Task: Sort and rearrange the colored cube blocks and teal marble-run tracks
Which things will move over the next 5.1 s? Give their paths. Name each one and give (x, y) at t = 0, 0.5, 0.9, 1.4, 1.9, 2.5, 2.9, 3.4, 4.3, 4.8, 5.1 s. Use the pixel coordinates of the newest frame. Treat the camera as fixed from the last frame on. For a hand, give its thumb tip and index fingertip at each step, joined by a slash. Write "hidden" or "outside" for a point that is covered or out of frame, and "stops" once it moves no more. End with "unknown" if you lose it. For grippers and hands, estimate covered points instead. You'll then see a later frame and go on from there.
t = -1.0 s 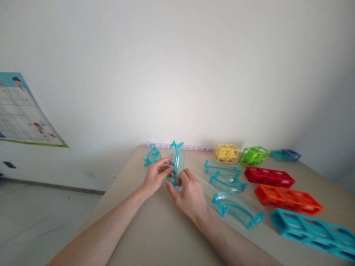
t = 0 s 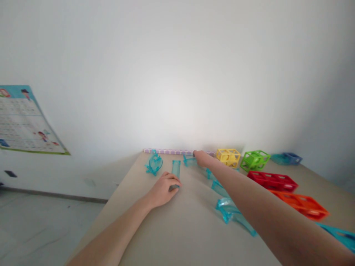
wavy teal track tube: (192, 156) (199, 161) stops
straight teal track half: (175, 172) (175, 172) (175, 172) (179, 175) (179, 176) (180, 177) (179, 177) (179, 177) (184, 170) (188, 173) (186, 175)
straight teal track half: (152, 162) (152, 162) (152, 160) (153, 161) (153, 160) (150, 156) (150, 156) (146, 156) (162, 158) (173, 172) (177, 174)
left hand: (177, 189)/(183, 188) (173, 181)/(180, 179) (152, 165)/(152, 159) (149, 164)/(149, 166) (148, 162)/(147, 163) (146, 159)/(146, 161) (145, 158)/(146, 160) (143, 160)/(143, 161) (168, 166)/(170, 163) (177, 176)/(172, 176) (179, 179)/(175, 180)

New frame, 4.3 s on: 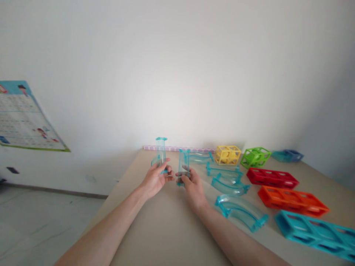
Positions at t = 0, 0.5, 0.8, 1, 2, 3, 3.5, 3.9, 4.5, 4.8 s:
straight teal track half: (184, 167) (187, 170) (186, 172) (184, 172) (175, 183) (169, 171) (169, 171) (164, 182) (187, 179) (191, 179)
straight teal track half: (162, 155) (173, 168) (176, 171) (176, 171) (170, 185) (163, 172) (163, 172) (161, 182) (184, 182) (190, 181)
left hand: (167, 163)/(169, 160) (176, 173)/(172, 173) (178, 176)/(175, 176) (178, 175)/(175, 177) (165, 162)/(165, 161) (156, 157)/(156, 159) (157, 157)/(157, 159) (160, 160)/(161, 160) (181, 182)/(183, 178) (184, 188)/(188, 183)
right hand: (181, 171)/(182, 166) (189, 168)/(184, 175) (186, 169)/(183, 176) (186, 169)/(183, 178) (174, 176)/(173, 187) (175, 181)/(175, 188) (175, 183)/(176, 187) (168, 186)/(170, 199) (187, 183)/(188, 188) (192, 178)/(195, 172)

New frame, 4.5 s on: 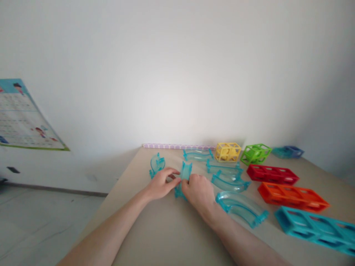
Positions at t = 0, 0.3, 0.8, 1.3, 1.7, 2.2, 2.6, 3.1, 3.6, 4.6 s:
straight teal track half: (185, 176) (190, 176) (195, 171) stops
straight teal track half: (183, 180) (189, 179) (195, 172) (196, 176) stops
curved teal track half: (156, 164) (156, 164) (158, 162) (160, 154) (176, 161) (164, 156) (168, 175) (172, 176) (168, 180) (165, 183)
curved teal track half: (159, 166) (159, 166) (160, 164) (163, 157) (178, 165) (183, 174) (181, 173) (179, 175) (174, 180) (173, 183)
left hand: (180, 179)/(182, 175) (183, 185)/(188, 181) (162, 167)/(159, 155) (163, 161)/(163, 154) (177, 181)/(181, 169) (164, 165)/(163, 152) (176, 174)/(176, 175) (170, 171)/(177, 168) (169, 169)/(172, 162) (167, 170)/(168, 162)
right hand: (187, 180)/(187, 185) (191, 175)/(194, 169) (188, 182)/(189, 168) (169, 185)/(167, 175) (178, 172)/(177, 172) (186, 169)/(183, 178) (182, 170)/(182, 176) (179, 171)/(180, 178) (175, 174)/(174, 183) (173, 176)/(171, 185)

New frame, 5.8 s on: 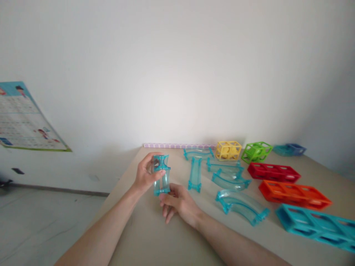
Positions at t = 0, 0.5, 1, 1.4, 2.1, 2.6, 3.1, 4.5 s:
curved teal track half: (160, 176) (161, 177) (159, 169) (164, 167) (169, 169) (179, 161) (174, 160) (177, 172)
curved teal track half: (165, 176) (167, 177) (164, 167) (168, 165) (172, 170) (182, 162) (175, 162) (179, 173)
left hand: (164, 170)/(161, 156) (167, 176)/(166, 159) (158, 158)/(156, 155) (160, 155)/(160, 156) (165, 162)/(165, 163) (167, 170)/(169, 165) (169, 170)/(166, 174) (174, 176)/(176, 170)
right hand: (158, 195)/(161, 196) (160, 193)/(164, 199) (166, 185)/(169, 191) (171, 180)/(176, 189) (170, 187)/(176, 194) (178, 178)/(181, 184) (178, 178)/(180, 183) (176, 186)/(175, 181)

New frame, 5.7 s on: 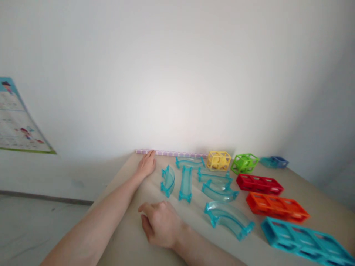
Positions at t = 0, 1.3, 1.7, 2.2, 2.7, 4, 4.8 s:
purple and white snake puzzle: (171, 154) (162, 202) (164, 206) (162, 211) (169, 220) (171, 224) (167, 229)
left hand: (154, 160)/(156, 153) (146, 177)/(152, 173) (145, 167)/(143, 154) (149, 169)/(150, 162) (157, 176)/(158, 183) (153, 182)/(153, 189) (163, 180)/(156, 192)
right hand: (144, 219)/(139, 211) (170, 181)/(148, 194) (161, 204)/(149, 212) (159, 192)/(147, 196) (160, 188)/(154, 197) (163, 187)/(155, 205) (160, 188)/(156, 200)

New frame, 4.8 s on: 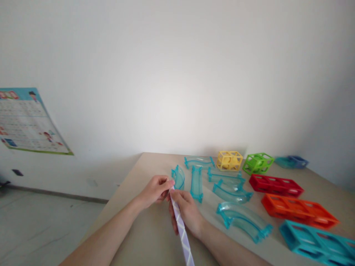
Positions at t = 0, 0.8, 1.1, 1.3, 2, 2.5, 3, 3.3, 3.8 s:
left hand: (174, 180)/(168, 191) (169, 187)/(173, 190) (169, 182)/(170, 189) (170, 178)/(168, 187) (171, 178)/(167, 194) (171, 182)/(164, 194) (171, 185)/(170, 195) (164, 186)/(171, 190) (165, 178)/(175, 175)
right hand: (172, 188)/(168, 199) (173, 187)/(167, 200) (173, 188)/(163, 200) (169, 195)/(164, 201) (170, 194)/(164, 206) (164, 201)/(161, 210) (167, 197)/(165, 207) (172, 190)/(161, 205) (177, 183)/(159, 195)

